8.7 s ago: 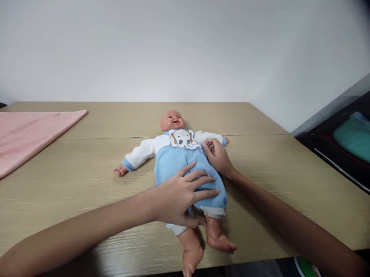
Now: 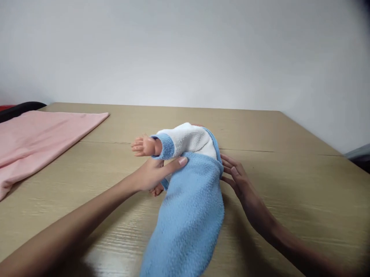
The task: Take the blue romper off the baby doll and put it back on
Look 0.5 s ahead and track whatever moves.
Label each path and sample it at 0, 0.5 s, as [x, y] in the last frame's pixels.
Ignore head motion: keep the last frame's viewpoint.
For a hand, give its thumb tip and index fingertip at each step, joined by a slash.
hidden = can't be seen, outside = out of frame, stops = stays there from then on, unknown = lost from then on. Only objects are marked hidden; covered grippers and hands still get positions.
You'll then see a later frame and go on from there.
baby doll in white clothes: [194, 171] [201, 176]
blue fleece romper with elephant bib: [188, 209] [194, 216]
left hand: [173, 157]/[167, 135] [190, 177]/[179, 153]
right hand: [234, 166]/[220, 156] [257, 162]/[229, 148]

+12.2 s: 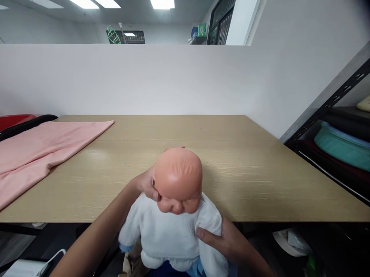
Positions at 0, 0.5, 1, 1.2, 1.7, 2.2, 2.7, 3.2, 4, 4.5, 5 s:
baby doll in white clothes: [172, 245] [172, 216] [174, 185] [175, 176] [179, 156] [180, 156] [179, 155] [178, 151] [179, 151] [176, 148] [176, 148]
right hand: [196, 231]/[190, 200] [194, 193]/[189, 188] [191, 164]/[188, 163] [194, 159]/[193, 156] [199, 156]/[203, 151] [201, 160]/[204, 153] [204, 164]/[205, 156] [203, 162]/[203, 155] [203, 161]/[204, 154] [203, 164]/[208, 148] unknown

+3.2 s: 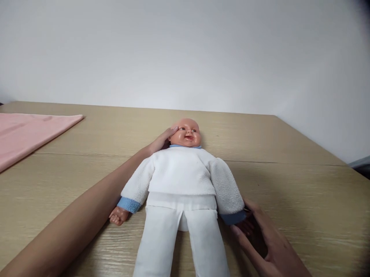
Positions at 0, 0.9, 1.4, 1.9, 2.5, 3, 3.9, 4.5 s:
baby doll in white clothes: [182, 192] [183, 190] [180, 200] stops
left hand: [180, 126]/[190, 132] [178, 127]/[186, 130] [151, 161]/[153, 158] unknown
right hand: [234, 225]/[230, 201] [234, 222]/[232, 200] [238, 238]/[252, 203] unknown

